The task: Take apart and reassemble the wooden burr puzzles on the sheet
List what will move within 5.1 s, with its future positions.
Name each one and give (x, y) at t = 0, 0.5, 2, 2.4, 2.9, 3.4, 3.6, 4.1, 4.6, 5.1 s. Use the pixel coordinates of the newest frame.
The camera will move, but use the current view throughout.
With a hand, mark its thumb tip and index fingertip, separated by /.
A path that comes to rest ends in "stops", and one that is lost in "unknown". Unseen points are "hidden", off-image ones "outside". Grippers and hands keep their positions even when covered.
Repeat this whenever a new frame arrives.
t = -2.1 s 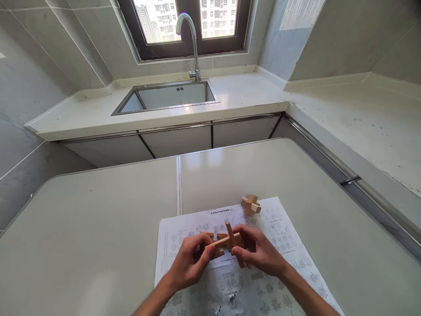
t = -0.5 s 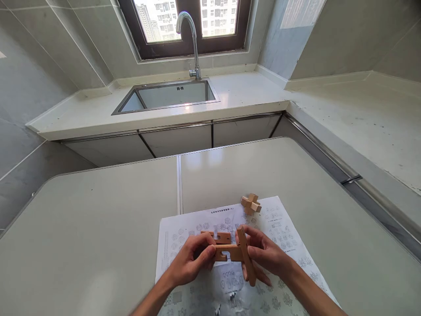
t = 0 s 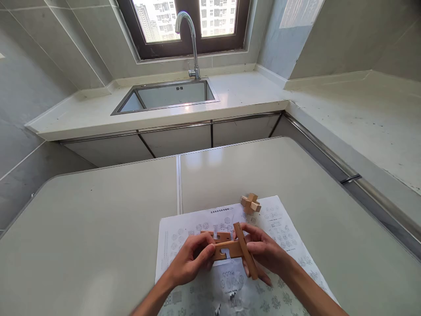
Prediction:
flat slotted wooden slat: (246, 251) (255, 245) (228, 223) (225, 223) (224, 225) (224, 228) (224, 227) (223, 227) (222, 230) (226, 231)
flat notched wooden slat: (218, 237) (218, 237) (218, 237) (218, 237) (218, 237) (218, 237) (218, 237) (218, 237) (222, 242) (226, 243)
left hand: (216, 246)/(210, 260) (213, 244)/(207, 258) (209, 244)/(209, 254) (210, 245)/(208, 251) (215, 250)/(212, 247) (214, 249)/(207, 252) (212, 246)/(205, 253) (204, 231)/(201, 234) (205, 234)/(206, 237) (225, 263)/(226, 236)
right hand: (245, 245)/(233, 239) (248, 235)/(241, 232) (235, 226)/(228, 218) (234, 226)/(226, 220) (232, 227)/(224, 222) (232, 226)/(224, 222) (233, 226)/(224, 223) stops

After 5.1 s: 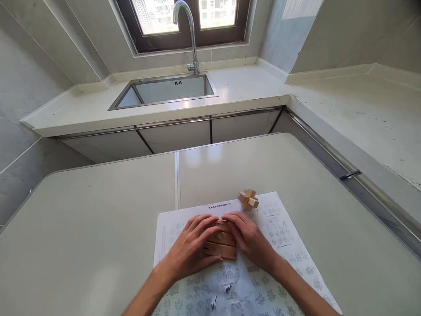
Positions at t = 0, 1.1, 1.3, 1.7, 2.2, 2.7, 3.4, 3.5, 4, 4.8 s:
flat notched wooden slat: (221, 252) (174, 228) stops
flat slotted wooden slat: (222, 226) (163, 214) (158, 219) stops
flat notched wooden slat: (222, 239) (168, 221) (165, 223) stops
pale notched wooden block: (248, 199) (248, 199) (248, 199) (248, 199) (244, 201) (219, 228) (222, 240) stops
left hand: (221, 258)/(223, 231) (180, 231)/(166, 213) (198, 241)/(200, 230) (225, 245)/(222, 251) (222, 243)/(219, 247) (220, 252)/(220, 217) (224, 257)/(219, 224) stops
right hand: (232, 224)/(221, 221) (233, 222)/(227, 224) (238, 218)/(233, 220) (250, 207)/(252, 202) (250, 205)/(248, 203) (230, 235)/(227, 229) (225, 244)/(225, 243) (224, 245)/(223, 241) (227, 239)/(225, 238) (227, 243)/(224, 232)

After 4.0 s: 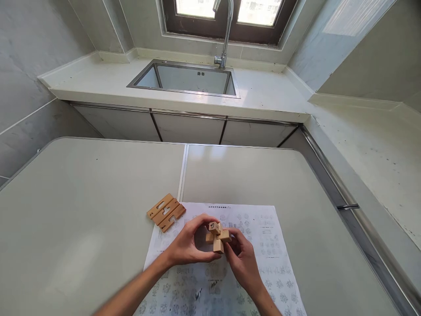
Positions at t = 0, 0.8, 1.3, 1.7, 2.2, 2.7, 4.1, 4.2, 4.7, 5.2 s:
pale notched wooden block: (218, 241) (217, 241) (216, 242) (215, 227) (218, 233) (217, 231) (210, 238) (210, 238) (166, 250) (145, 254)
pale notched wooden block: hidden (216, 229) (221, 232) (230, 229) (228, 231) (224, 232) (217, 237) (216, 238) (174, 245) (151, 247)
pale notched wooden block: hidden (228, 240) (231, 248) (247, 259) (238, 258) (241, 253) (223, 237) (223, 237) (181, 241) (157, 240)
left hand: (218, 256)/(220, 225) (216, 253)/(220, 222) (215, 254)/(219, 223) (215, 240)/(216, 214) (214, 242)/(220, 222) (216, 242)/(221, 219) (218, 250)/(224, 223) (218, 249)/(224, 224) (177, 254)/(175, 228) (162, 253)/(146, 235)
right hand: (223, 239)/(221, 237) (222, 243)/(221, 231) (230, 239)/(222, 240) (238, 236)/(238, 243) (228, 241)/(231, 247) (230, 238)/(235, 243) unknown

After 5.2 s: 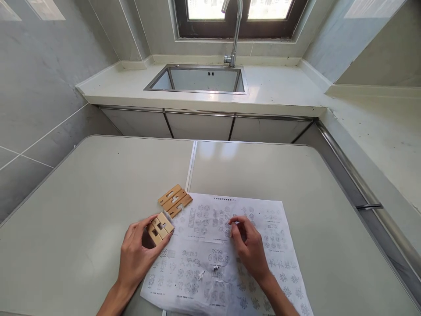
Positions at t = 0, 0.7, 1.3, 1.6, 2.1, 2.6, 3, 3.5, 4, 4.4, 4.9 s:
left hand: (169, 234)/(156, 217) (146, 203)/(146, 204) (148, 192)/(149, 198) (150, 192)/(150, 198) stops

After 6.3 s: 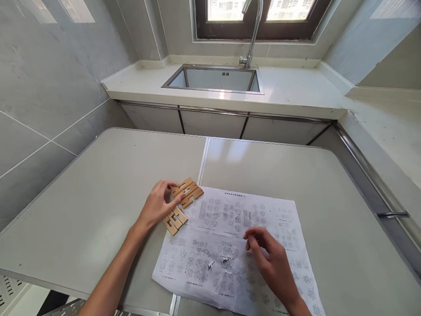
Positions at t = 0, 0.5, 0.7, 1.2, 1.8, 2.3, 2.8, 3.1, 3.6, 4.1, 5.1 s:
flat notched wooden slat: (192, 197) (193, 195) (199, 198) (228, 230) (238, 248) (238, 252) (244, 237) (244, 233) (246, 233) (246, 234) (243, 225)
flat slotted wooden slat: (182, 186) (185, 184) (192, 185) (220, 211) (228, 224) (233, 216) (232, 212) (235, 214) (237, 215) (239, 218) (236, 208)
flat notched wooden slat: (187, 191) (189, 189) (195, 192) (225, 221) (230, 235) stops
left hand: (183, 194)/(178, 189) (193, 203)/(187, 186) (198, 204)/(192, 188) (226, 236)/(225, 212) (230, 229)/(220, 231) (232, 217)/(229, 222) (226, 212)/(229, 217) (229, 215)/(234, 217) (232, 221)/(238, 217) (233, 226)/(240, 217) (227, 219)/(235, 206)
right hand: (251, 236)/(247, 239) (275, 253)/(270, 254) (279, 256)/(274, 258) (277, 256)/(271, 258) (247, 253)/(246, 238) (245, 259)/(247, 255) (243, 240)/(242, 245) (244, 236)/(242, 239) (245, 235)/(242, 237) (244, 239)/(240, 241) (238, 236)/(233, 225)

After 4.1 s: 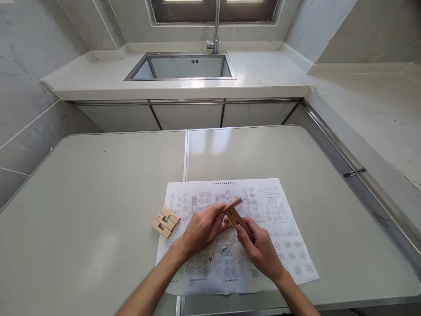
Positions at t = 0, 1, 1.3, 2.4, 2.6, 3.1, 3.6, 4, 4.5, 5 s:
flat notched wooden slat: (239, 221) (234, 215) (232, 213) (231, 213) (231, 211) (229, 209) (226, 201) (226, 202) (238, 191) (245, 186)
flat slotted wooden slat: (230, 207) (225, 200) (223, 198) (225, 201) (225, 200) (225, 198) (232, 205) (231, 206) (240, 199) (247, 194)
flat notched wooden slat: (226, 226) (226, 226) (226, 226) (226, 226) (226, 226) (226, 226) (226, 226) (226, 226) (226, 226) (228, 213)
left hand: (225, 217)/(231, 207) (219, 211)/(224, 197) (215, 209)/(221, 196) (216, 212)/(224, 199) (215, 211)/(224, 199) (215, 210)/(224, 197) (222, 214)/(229, 205) (221, 215)/(226, 208) (224, 214)/(221, 208) (225, 219)/(216, 225)
right hand: (237, 227)/(234, 230) (231, 226)/(225, 216) (237, 226)/(228, 221) (233, 223)/(238, 230) (233, 221)/(240, 230) (231, 220)/(239, 229) (231, 215)/(233, 223) (228, 219)/(233, 224) (238, 205)/(233, 209) (245, 200)/(242, 209)

